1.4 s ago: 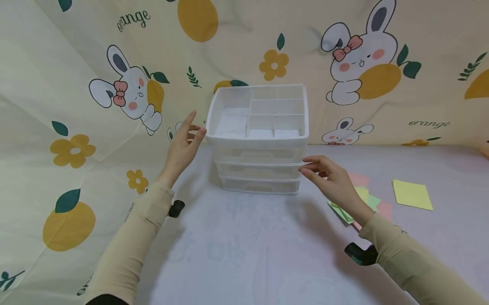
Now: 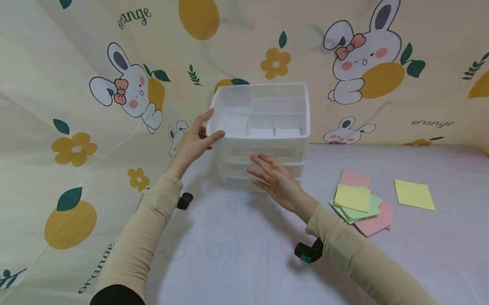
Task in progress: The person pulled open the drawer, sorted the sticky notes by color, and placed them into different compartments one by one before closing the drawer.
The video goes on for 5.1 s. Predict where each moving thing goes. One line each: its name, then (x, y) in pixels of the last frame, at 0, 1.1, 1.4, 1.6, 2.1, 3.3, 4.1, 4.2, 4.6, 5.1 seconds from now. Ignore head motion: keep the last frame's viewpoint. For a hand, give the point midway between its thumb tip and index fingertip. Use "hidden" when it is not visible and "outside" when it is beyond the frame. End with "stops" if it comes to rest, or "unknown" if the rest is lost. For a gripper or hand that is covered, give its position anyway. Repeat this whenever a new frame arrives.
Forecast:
clear plastic drawer: (260, 155) (259, 160) (259, 163) (258, 165) (258, 168) (256, 174) stops
right hand: (264, 159) (264, 171) (264, 173) (264, 177) (266, 185) (266, 197) (331, 185) (345, 179) (368, 173) (377, 179)

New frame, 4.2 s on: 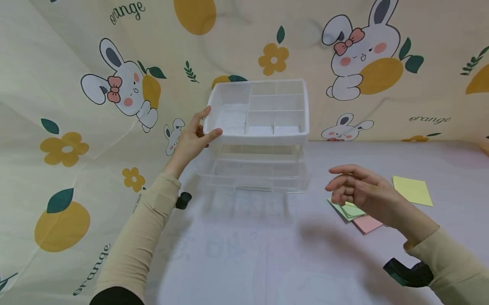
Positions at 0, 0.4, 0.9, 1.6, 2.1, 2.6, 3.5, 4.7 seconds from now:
yellow sticky note: (351, 195) (351, 195) (351, 195) (351, 194) (358, 188) (365, 175) (358, 155) (270, 144)
right hand: (345, 177) (367, 170) (376, 176) (367, 191) (375, 180) (385, 170) (381, 147) (295, 136)

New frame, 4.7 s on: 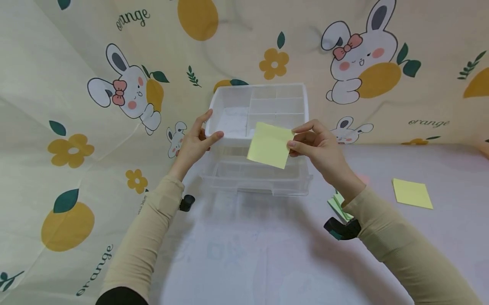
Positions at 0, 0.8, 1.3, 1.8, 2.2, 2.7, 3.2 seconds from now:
yellow sticky note: (270, 145) (242, 162) (236, 170) stops
right hand: (295, 138) (262, 152) (254, 157) (253, 162) (254, 161) (260, 154) (295, 142)

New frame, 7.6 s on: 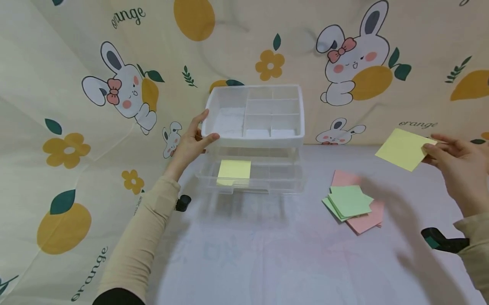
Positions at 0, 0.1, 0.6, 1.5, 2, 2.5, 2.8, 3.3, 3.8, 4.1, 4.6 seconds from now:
yellow sticky note: (406, 149) (398, 146) (365, 132) (283, 147) (273, 162) (268, 169) stops
right hand: (429, 140) (423, 137) (394, 122) (301, 136) (286, 149) (283, 157) (285, 156) (284, 154) (287, 151) (284, 160) (263, 193)

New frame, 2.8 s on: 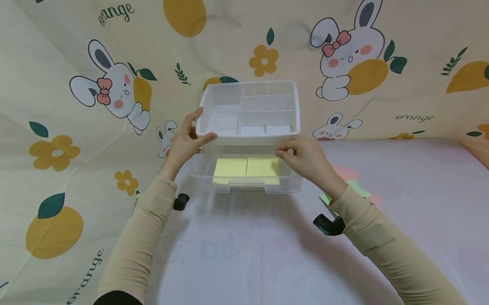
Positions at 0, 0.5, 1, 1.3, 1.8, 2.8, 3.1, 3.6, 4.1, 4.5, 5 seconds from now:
clear plastic drawer: (248, 173) (248, 173) (248, 173) (248, 173) (247, 172) (247, 165) (248, 160) (250, 153) stops
right hand: (281, 154) (280, 151) (283, 148) (279, 158) (259, 192) (248, 178) (249, 172) (249, 160) (250, 158) (251, 168) (251, 178)

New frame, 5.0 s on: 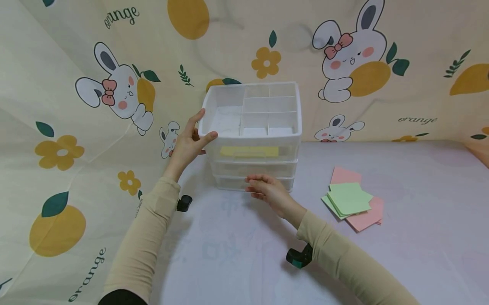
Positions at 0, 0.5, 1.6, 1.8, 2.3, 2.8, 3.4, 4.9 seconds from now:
clear plastic drawer: (254, 169) (253, 169) (252, 172) (252, 174) (252, 178) (251, 182) (250, 186) (248, 186)
right hand: (253, 179) (256, 173) (255, 178) (254, 180) (255, 188) (254, 195) (253, 203) (344, 177)

